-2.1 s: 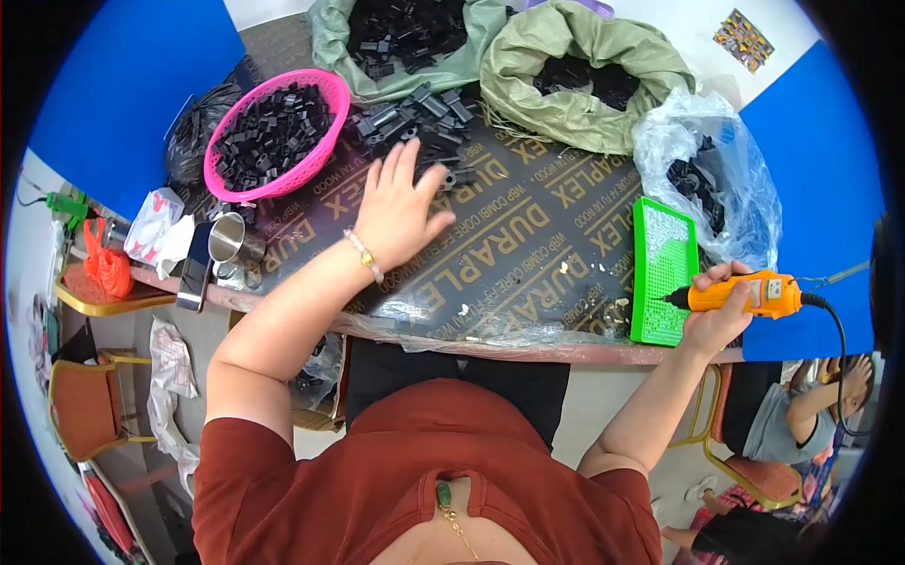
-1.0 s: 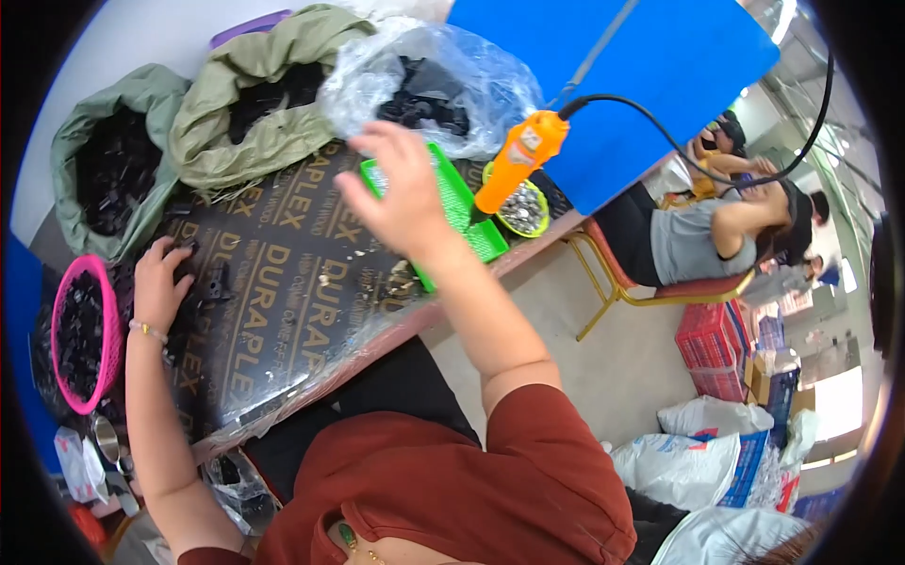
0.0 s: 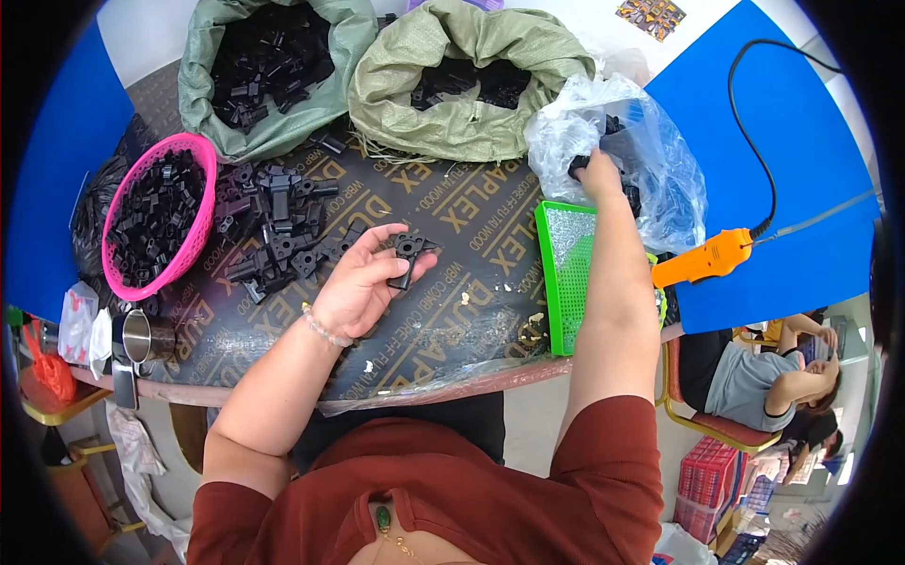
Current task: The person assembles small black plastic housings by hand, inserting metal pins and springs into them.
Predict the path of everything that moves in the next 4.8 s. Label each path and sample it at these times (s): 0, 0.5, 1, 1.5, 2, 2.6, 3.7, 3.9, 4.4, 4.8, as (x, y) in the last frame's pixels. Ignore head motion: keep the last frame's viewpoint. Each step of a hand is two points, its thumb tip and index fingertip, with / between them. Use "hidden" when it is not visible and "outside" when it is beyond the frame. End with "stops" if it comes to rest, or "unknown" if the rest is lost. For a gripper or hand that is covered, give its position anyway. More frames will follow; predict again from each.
black plastic housing: (407, 256) (392, 253) (341, 219) (377, 230) (379, 233) (381, 234) (390, 236) (390, 236) (394, 237) (398, 240)
handful of black plastic discs: (581, 167) (626, 144) (567, 196) (488, 264) stops
handful of small metal pins: hidden hidden hidden hidden hidden hidden (617, 372) (510, 330) (492, 321) (485, 318)
left hand: (408, 263)/(410, 226) (392, 255)/(399, 226) (341, 219)/(333, 192) (373, 233)/(376, 201) (376, 238)/(379, 204) (378, 240)/(382, 207) (386, 242)/(389, 209) (387, 241)/(391, 210) (391, 241)/(394, 209) (398, 244)/(399, 212)
right hand: (581, 169)/(586, 152) (625, 139)/(634, 133) (478, 272)/(477, 240) (538, 276)/(528, 247) (543, 342)/(538, 330) (638, 295)/(652, 275) (608, 375)/(601, 367) (506, 337)/(509, 324) (510, 316)/(506, 303) (490, 360)/(491, 352)

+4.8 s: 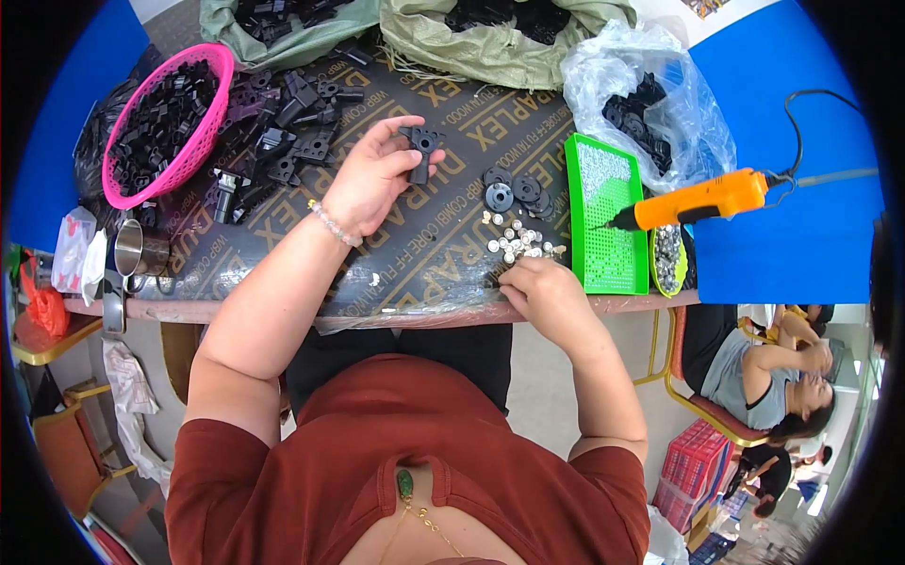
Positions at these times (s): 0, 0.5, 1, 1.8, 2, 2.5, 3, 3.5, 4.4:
black plastic housing: (420, 150) (429, 160) (416, 156) (402, 139) (403, 139) (413, 150) (423, 163) (428, 157) (449, 109)
black plastic disc: hidden hidden hidden (458, 179) (462, 175) (455, 172) (434, 155) (436, 147) (453, 104)
left hand: (420, 153)/(424, 123) (429, 162)/(439, 132) (421, 146)/(427, 132) (386, 125)/(403, 115) (387, 126)/(402, 114) unknown
right hand: (507, 290)/(509, 281) (445, 138)/(446, 139) (501, 197)/(513, 174) (474, 170)/(474, 156) (458, 184)/(470, 160) (455, 187)/(464, 154) (439, 179)/(434, 132) (437, 172)/(440, 126) (503, 221)/(507, 216)

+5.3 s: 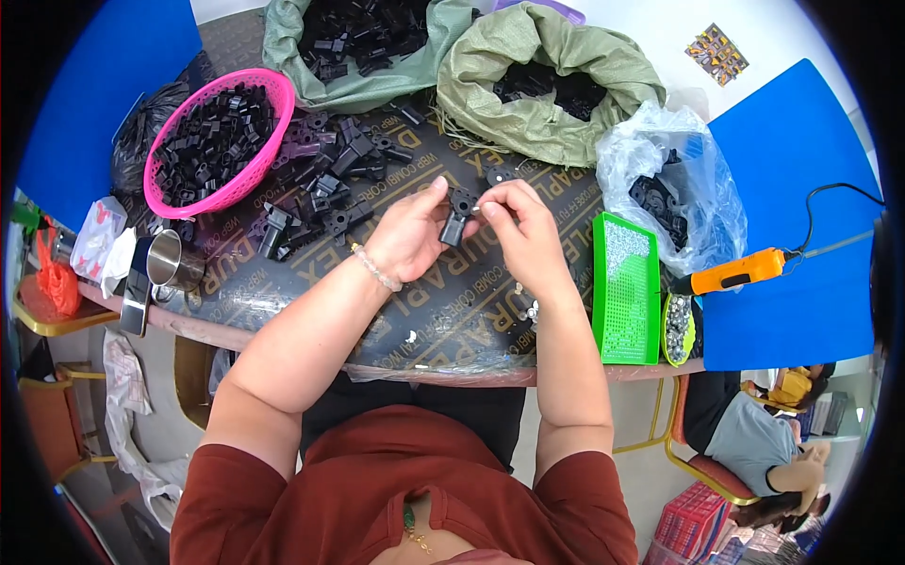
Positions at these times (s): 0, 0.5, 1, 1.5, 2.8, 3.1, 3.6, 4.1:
black plastic housing: (458, 215) (464, 235) (452, 222) (449, 216) (533, 193) stops
black plastic housing: hidden hidden hidden hidden hidden (390, 139) (474, 222) (483, 241)
left hand: (441, 177)/(466, 188) (457, 194)/(479, 209) (459, 211)/(465, 199) (448, 197)/(458, 188) (344, 154)/(359, 124) (397, 156)/(394, 110) (471, 236)/(482, 197) (481, 251)/(493, 217)
right hand: (484, 207)/(482, 208) (489, 220)/(490, 214) (522, 251)/(530, 234) (509, 247)/(512, 214) (529, 195)/(547, 171) (543, 276)/(545, 273) (526, 313)/(528, 308) (534, 306)/(537, 304)

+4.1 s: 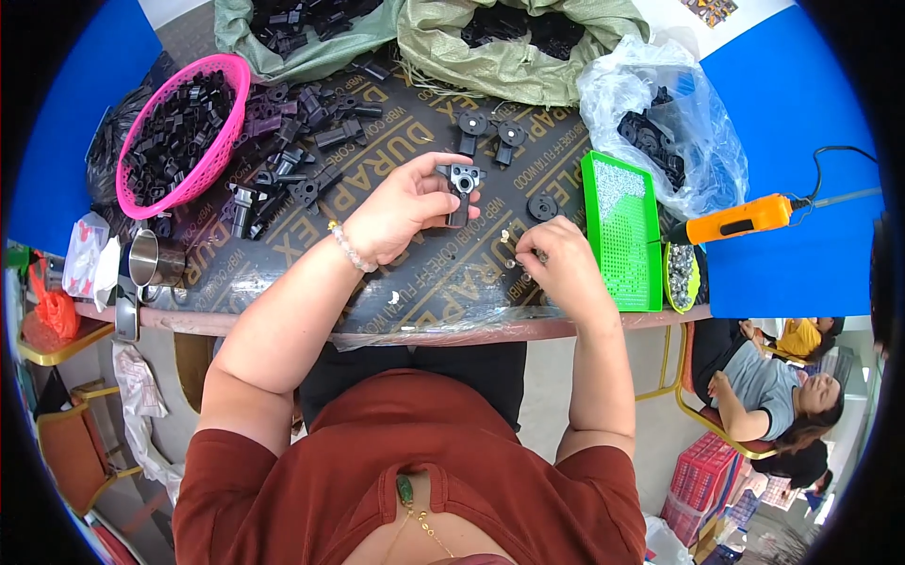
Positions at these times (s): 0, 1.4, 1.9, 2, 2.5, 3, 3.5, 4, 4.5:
black plastic housing: (461, 191) (452, 192) (411, 147) (410, 147) (410, 146) (427, 160) (421, 151) (436, 122) (433, 122)
left hand: (458, 202)/(469, 165) (443, 169)/(462, 168) (388, 132)/(411, 122) (388, 131)/(410, 123) (391, 128)/(409, 124) (411, 139)/(430, 133) (402, 136)/(422, 121) (347, 135)/(357, 110) (445, 188)/(459, 154)
right hand: (524, 256)/(527, 253) (478, 205)/(501, 159) (456, 211)/(481, 183) (462, 207)/(484, 179) (473, 225)/(473, 179) (442, 169)/(452, 118) (430, 159)/(428, 116) (449, 136)/(447, 101) (498, 245)/(498, 238)

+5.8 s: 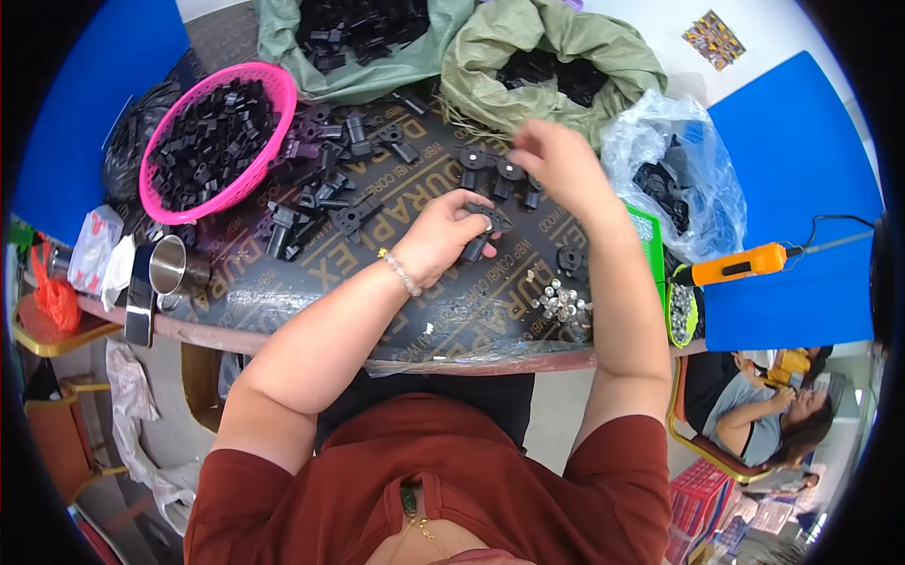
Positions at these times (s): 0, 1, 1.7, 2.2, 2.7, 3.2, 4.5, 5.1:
black plastic housing: (482, 230) (479, 218) (494, 225) (508, 208) (570, 187) (569, 196) stops
black plastic housing: (397, 144) (397, 144) (397, 144) (397, 144) (410, 155) (463, 217) (502, 254) (482, 236)
left hand: (487, 220)/(490, 209) (466, 194)/(478, 190) (476, 209)/(489, 202) (470, 199)/(483, 185) (416, 183)/(417, 162) (434, 222)/(453, 192) (500, 258)/(509, 230) (488, 226)/(493, 212)
right hand: (509, 162)/(517, 147) (535, 241)/(541, 239) (488, 232)/(506, 200) (504, 217)/(528, 193) (558, 193)/(580, 180) (558, 288)/(558, 284) (550, 228)/(547, 220) (546, 264)/(541, 225)

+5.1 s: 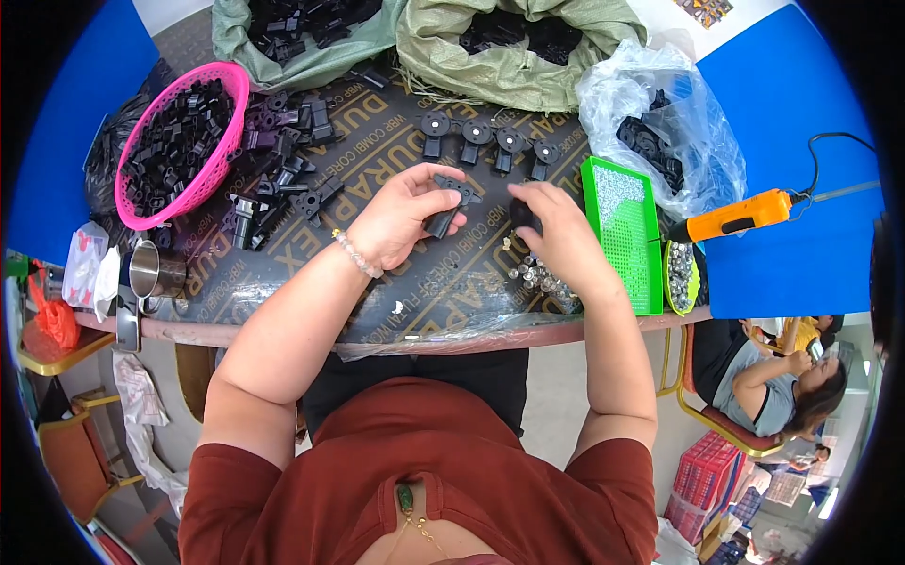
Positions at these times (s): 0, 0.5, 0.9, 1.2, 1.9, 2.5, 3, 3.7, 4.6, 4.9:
black plastic housing: (447, 205) (450, 197) (433, 164) (387, 106) (389, 115) (391, 124) stops
black plastic housing: hidden hidden hidden hidden (415, 157) (448, 201) (461, 214) (452, 202) (444, 191) (444, 192)
left hand: (457, 194)/(463, 179) (430, 163)/(455, 169) (407, 140)/(423, 129) (339, 143)/(336, 124) (414, 154)/(417, 130) (458, 202)/(466, 176) (468, 219)/(478, 191) (461, 190)/(465, 183) (450, 179)/(454, 168) (451, 179)/(454, 168)
right hand: (526, 231)/(516, 189) (464, 212)/(448, 161) (448, 173)/(431, 127) (399, 114)/(383, 74) (539, 237)/(538, 231) (533, 252)/(536, 248) (479, 196)/(483, 186) (383, 84)/(388, 70) (539, 259)/(540, 253) (535, 262)/(534, 255)

